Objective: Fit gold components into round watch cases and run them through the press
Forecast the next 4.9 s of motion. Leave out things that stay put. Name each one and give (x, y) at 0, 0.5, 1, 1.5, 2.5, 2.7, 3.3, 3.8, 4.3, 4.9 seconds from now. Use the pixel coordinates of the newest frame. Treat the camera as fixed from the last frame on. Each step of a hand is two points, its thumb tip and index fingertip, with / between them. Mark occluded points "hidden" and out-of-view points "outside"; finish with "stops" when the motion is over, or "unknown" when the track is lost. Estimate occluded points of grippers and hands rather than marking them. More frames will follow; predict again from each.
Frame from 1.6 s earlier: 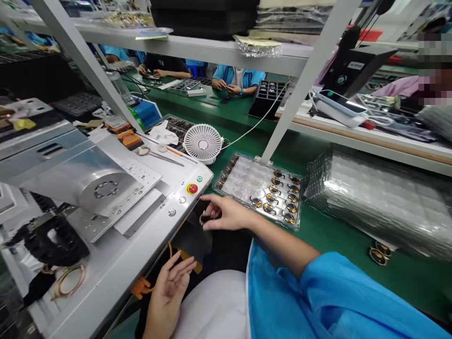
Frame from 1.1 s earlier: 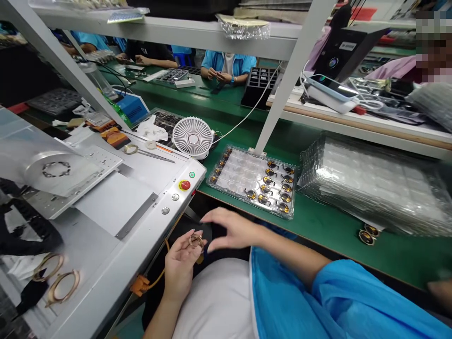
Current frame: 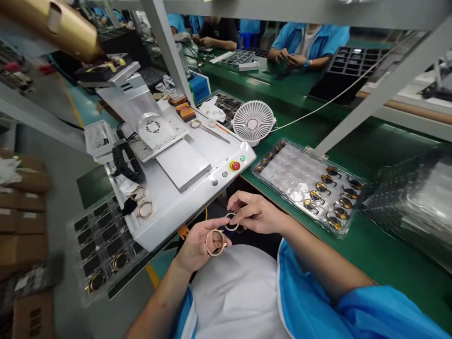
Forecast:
round rose-gold watch case: (215, 242) (218, 240) (204, 236) (225, 239) (219, 235) (207, 227) (211, 232) (210, 231) (211, 230) (200, 226)
round black and gold component: (232, 221) (222, 209) (206, 211) (209, 206) (224, 213) (218, 223) (210, 231) (211, 230) (210, 229) (197, 228)
left hand: (206, 249)/(227, 219) (213, 255)/(219, 209) (198, 244)/(206, 211) (233, 250)/(217, 210) (224, 247)/(214, 217) (210, 239)/(204, 218) (217, 245)/(203, 221) (216, 244)/(203, 221) (218, 240)/(205, 220) (210, 236)/(189, 209)
right hand: (236, 219)/(232, 227) (228, 209)/(222, 210) (205, 164)/(211, 165) (211, 210)/(211, 204) (221, 211)/(227, 212) (214, 222)/(223, 222) (209, 234)/(216, 219) (205, 233)/(216, 218) (202, 232)/(221, 228) (200, 167)/(213, 171)

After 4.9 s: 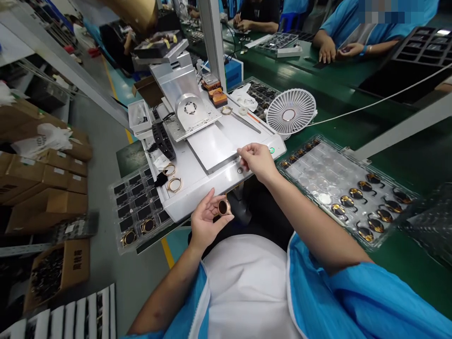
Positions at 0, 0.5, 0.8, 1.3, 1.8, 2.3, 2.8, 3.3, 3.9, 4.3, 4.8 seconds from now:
round rose-gold watch case: (223, 206) (228, 204) (233, 207) hidden hidden hidden hidden hidden hidden hidden outside
round rose-gold watch case: hidden (166, 51) (166, 51) (166, 51) (166, 51) (166, 51) (166, 51) (166, 16) (269, 171) (271, 170) (245, 207)
round rose-gold watch case: (148, 225) (148, 225) (148, 225) (148, 225) (148, 225) (150, 227) (142, 195) (153, 55) (174, 36) stops
round black and gold component: (223, 206) (228, 204) (233, 207) hidden hidden hidden hidden hidden hidden hidden outside
left hand: (231, 217)/(214, 189) (235, 214)/(221, 190) (239, 217)/(227, 192) (247, 219)/(249, 213) (179, 214)/(175, 202) (155, 231)/(154, 225) (140, 205)/(148, 201) (155, 60)/(162, 70) (196, 101)/(182, 69) (232, 204)/(229, 197) (244, 210)/(240, 196)
right hand: (230, 150)/(242, 157) (225, 207)/(237, 207) (229, 208)/(238, 205) (417, 264)/(444, 282) (314, 209)/(321, 209) (269, 219)/(268, 211) (192, 71)/(187, 55) (172, 46)/(163, 8) (267, 173)/(267, 154) (264, 179)/(265, 153) (258, 206)/(259, 184)

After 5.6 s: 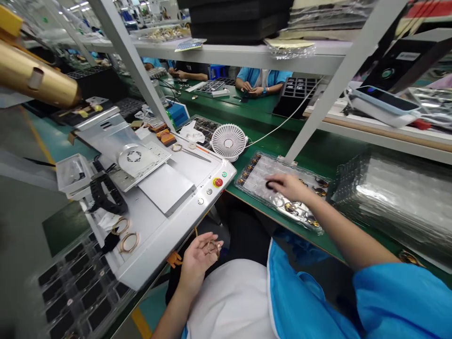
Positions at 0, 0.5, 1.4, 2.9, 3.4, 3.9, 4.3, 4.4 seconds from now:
round rose-gold watch case: (212, 249) (195, 255) (215, 265) (196, 255) (196, 254) (194, 249) (187, 246) (186, 250)
round black and gold component: (271, 185) (199, 227) (203, 222) (196, 254) (196, 253) (194, 249) (187, 246) (187, 250)
left hand: (217, 254)/(212, 236) (194, 265)/(200, 231) (228, 281)/(207, 235) (206, 270)/(187, 246) (204, 267)/(186, 245) (202, 259)/(187, 242) (195, 257)/(170, 232) (199, 256)/(165, 232)
right hand: (268, 182)/(266, 184) (199, 217)/(204, 218) (200, 226)/(201, 231) (194, 258)/(201, 242) (189, 259)/(201, 240) (183, 255)/(202, 247) (188, 182)/(198, 185) (189, 182)/(197, 186)

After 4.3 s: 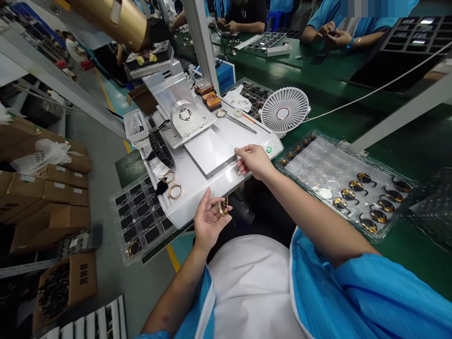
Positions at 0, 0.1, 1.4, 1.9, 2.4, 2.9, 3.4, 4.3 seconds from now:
round rose-gold watch case: hidden hidden (147, 65) (147, 65) (147, 65) (147, 65) (148, 23) (281, 159)
round rose-gold watch case: (133, 248) (133, 248) (133, 248) (133, 248) (133, 248) (129, 209) (157, 64) (173, 66)
left hand: (229, 217)/(209, 190) (232, 218)/(204, 189) (248, 219)/(245, 205) (176, 222)/(174, 214) (141, 247)/(142, 247) (134, 210)/(133, 220) (147, 50)/(149, 82) (195, 99)/(178, 78)
right hand: (230, 148)/(239, 153) (231, 148)/(239, 153) (356, 210)/(374, 224) unknown

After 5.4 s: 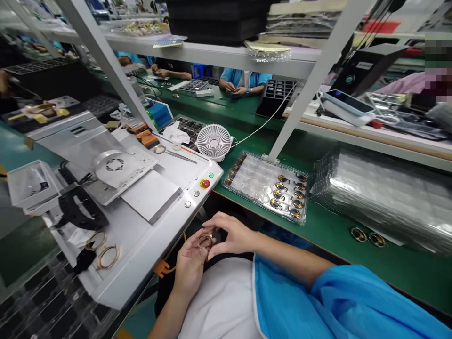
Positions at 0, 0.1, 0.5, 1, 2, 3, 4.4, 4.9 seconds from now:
round rose-gold watch case: (206, 242) (203, 246) (197, 251) (197, 257) (183, 276) (179, 273) (182, 259) (183, 262)
round black and gold component: (282, 178) (282, 178) (281, 176) (268, 182) (191, 240) (166, 243) (189, 249) (181, 261)
left hand: (203, 248)/(201, 232) (201, 248)/(198, 232) (197, 252)/(195, 240) (199, 256)/(196, 243) (175, 294)/(187, 242) (188, 281)/(169, 245) (190, 272)/(177, 249) (197, 275)/(174, 253)
right hand: (208, 254)/(204, 224) (229, 216)/(227, 203) (274, 177)/(281, 179) (264, 182)/(260, 183) (195, 236)/(183, 239) (179, 205)/(185, 197) (184, 253)/(196, 247) (181, 267)/(190, 250)

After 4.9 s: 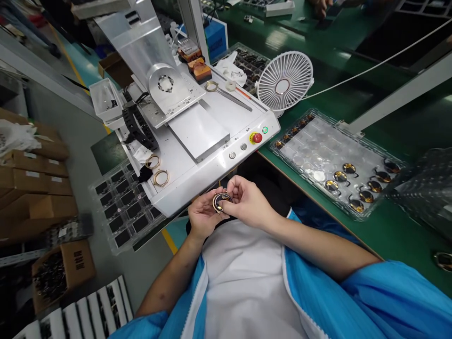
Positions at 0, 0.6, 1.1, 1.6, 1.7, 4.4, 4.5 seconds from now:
round rose-gold watch case: (221, 202) (221, 203) (220, 200) (211, 196) (212, 194) hidden hidden
round black and gold component: (222, 202) (221, 203) (220, 199) (211, 196) (212, 194) hidden hidden
clear tray with black pockets: (126, 205) (126, 205) (126, 205) (126, 205) (126, 205) (63, 157) (91, 155)
left hand: (231, 218)/(214, 193) (229, 216)/(213, 194) (227, 209)/(214, 191) (221, 205)/(196, 178) (221, 202)/(195, 179) (111, 168)/(107, 164) (121, 164)/(117, 161)
right hand: (221, 206)/(231, 195) (216, 206)/(228, 192) (211, 204)/(227, 197) (221, 129)/(233, 133) (218, 136)/(233, 142) unknown

